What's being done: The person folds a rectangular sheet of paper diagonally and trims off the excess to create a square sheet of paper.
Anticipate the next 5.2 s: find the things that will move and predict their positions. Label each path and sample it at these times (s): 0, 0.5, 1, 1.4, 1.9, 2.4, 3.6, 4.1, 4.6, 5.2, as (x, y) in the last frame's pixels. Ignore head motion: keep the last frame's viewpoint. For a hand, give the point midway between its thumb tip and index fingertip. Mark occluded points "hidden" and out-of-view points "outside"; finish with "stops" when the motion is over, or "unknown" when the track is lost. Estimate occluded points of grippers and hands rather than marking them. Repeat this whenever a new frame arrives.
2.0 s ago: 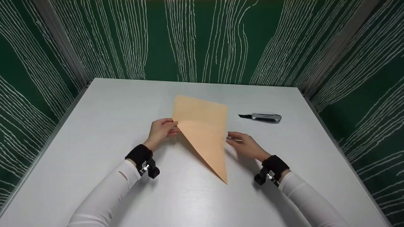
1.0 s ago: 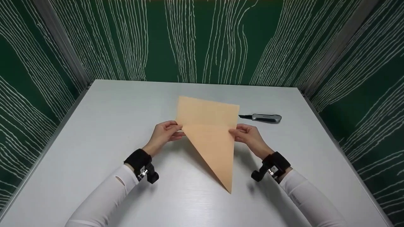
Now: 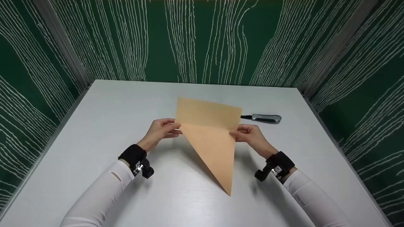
orange sheet of paper: (211, 134) (210, 135) (213, 147) (212, 152) (211, 149) (211, 151) (212, 153) stops
left hand: (187, 123) (185, 125) (184, 129) (183, 131) (186, 129) (188, 128) (201, 138) (204, 137) (205, 138) (214, 138)
right hand: (237, 131) (238, 132) (239, 134) (238, 137) (235, 134) (234, 131) (233, 135) (232, 137) stops

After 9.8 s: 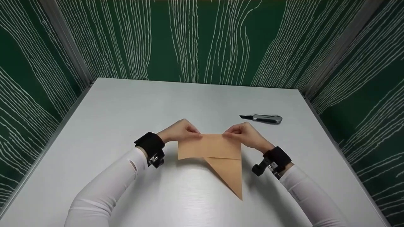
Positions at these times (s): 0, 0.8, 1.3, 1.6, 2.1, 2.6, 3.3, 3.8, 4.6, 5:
left hand: (209, 137) (202, 137) (199, 135) (197, 135) (196, 135) (196, 136) (196, 137) (195, 135) stops
right hand: (232, 135) (234, 135) (237, 136) (238, 136) (238, 135) (239, 136) stops

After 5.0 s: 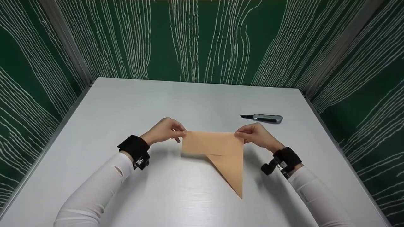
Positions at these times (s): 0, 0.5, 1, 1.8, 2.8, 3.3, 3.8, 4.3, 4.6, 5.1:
orange sheet of paper: (220, 152) (220, 153) (217, 153) (220, 161) (220, 165) (225, 164) (217, 161) stops
left hand: (194, 134) (194, 133) (199, 134) (213, 140) (216, 144) (207, 143) (198, 141) (195, 140) (193, 140) (189, 139)
right hand: (242, 135) (242, 135) (239, 135) (226, 142) (221, 145) (226, 144) (236, 142) (239, 141) stops

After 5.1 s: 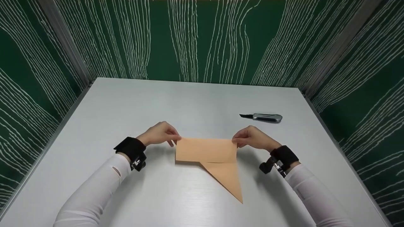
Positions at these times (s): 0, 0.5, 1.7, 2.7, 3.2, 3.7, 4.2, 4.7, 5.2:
orange sheet of paper: (215, 160) (216, 161) (208, 155) (192, 156) stops
left hand: (189, 139) (188, 139) (191, 131) (204, 139) unknown
right hand: (240, 141) (240, 143) (237, 145) (219, 165) (219, 168) (220, 156) (210, 151) (210, 152) (213, 150)

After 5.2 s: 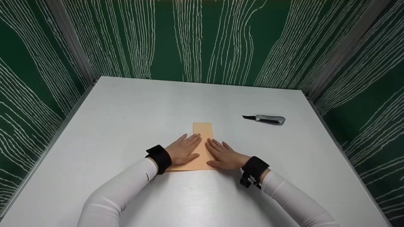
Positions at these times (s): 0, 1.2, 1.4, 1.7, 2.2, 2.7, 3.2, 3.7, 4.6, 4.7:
orange sheet of paper: (197, 155) (206, 153) stops
silver and black utility knife: (265, 119) (265, 119) (265, 119) (265, 119) (266, 119) (264, 119) (264, 121) (262, 122) (245, 141) (243, 144)
right hand: (215, 151) (245, 129) (260, 123) (272, 121) (276, 119) (275, 119) (274, 123) (272, 124) (258, 147) (255, 150)

